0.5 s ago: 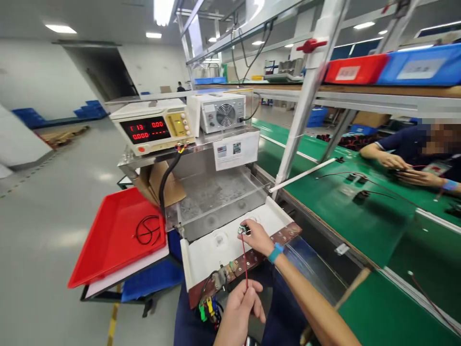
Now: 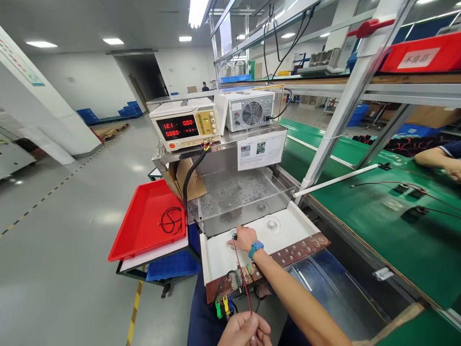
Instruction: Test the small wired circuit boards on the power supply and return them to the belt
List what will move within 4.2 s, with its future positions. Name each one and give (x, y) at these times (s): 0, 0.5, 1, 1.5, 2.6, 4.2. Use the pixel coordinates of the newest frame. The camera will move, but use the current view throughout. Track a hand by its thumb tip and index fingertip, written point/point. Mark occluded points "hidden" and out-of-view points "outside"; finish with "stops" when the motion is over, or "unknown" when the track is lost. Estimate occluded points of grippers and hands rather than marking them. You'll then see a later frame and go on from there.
left hand: (257, 310)/(268, 330) (245, 260)/(252, 263) (250, 254)/(248, 253) (249, 256)/(249, 256) stops

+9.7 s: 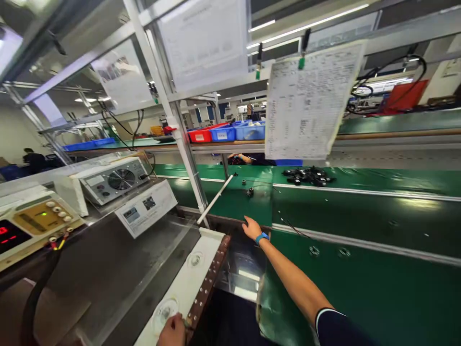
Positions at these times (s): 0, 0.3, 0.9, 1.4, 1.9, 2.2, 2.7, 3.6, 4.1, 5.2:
left hand: (181, 316)/(180, 320) (170, 326)/(178, 330) outside (187, 336)/(184, 324) (179, 336)/(180, 328) (183, 322)/(185, 328) (184, 312)/(180, 333) (182, 314)/(181, 333) stops
right hand: (245, 226)/(245, 219) (276, 238)/(272, 235) (297, 274)/(295, 269) (275, 276)/(276, 273) (269, 270)/(271, 270) stops

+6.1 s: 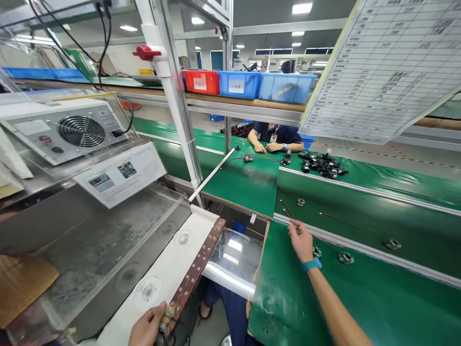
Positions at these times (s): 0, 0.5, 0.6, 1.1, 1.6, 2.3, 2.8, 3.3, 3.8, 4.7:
small round wired circuit board: (300, 202) (280, 222) (274, 228) (237, 265) (157, 318) (112, 326) (121, 314) (135, 300) (137, 298) (134, 305)
left hand: (169, 299)/(166, 314) (167, 298)/(163, 321) (159, 303)/(159, 321) (184, 318)/(161, 295) outside outside (117, 345)/(136, 330) (154, 315)/(157, 309) (158, 313)/(161, 308) (157, 317)/(160, 315)

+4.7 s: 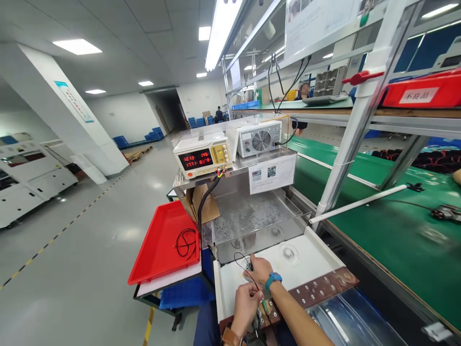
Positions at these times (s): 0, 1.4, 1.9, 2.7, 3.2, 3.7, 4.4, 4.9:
small round wired circuit board: (250, 266) hidden outside stops
small round wired circuit board: hidden hidden outside outside (258, 263) (251, 263) stops
left hand: (262, 293)/(263, 294) (224, 298)/(224, 297) unknown

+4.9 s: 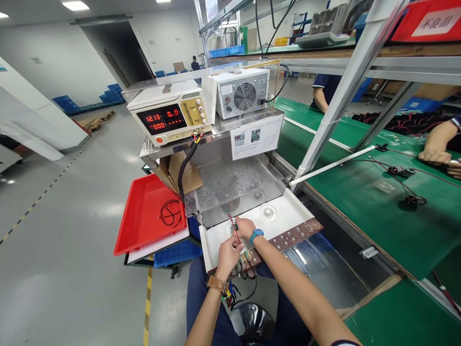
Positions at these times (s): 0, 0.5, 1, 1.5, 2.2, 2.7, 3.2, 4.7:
small round wired circuit board: (235, 227) (234, 226) (235, 227) (233, 227) (407, 197) stops
small round wired circuit board: hidden hidden hidden hidden outside outside outside (232, 227)
left hand: (241, 244)/(242, 246) (243, 245)/(243, 247) (243, 245)/(242, 248) (242, 246)/(242, 248) (241, 232)/(236, 227) unknown

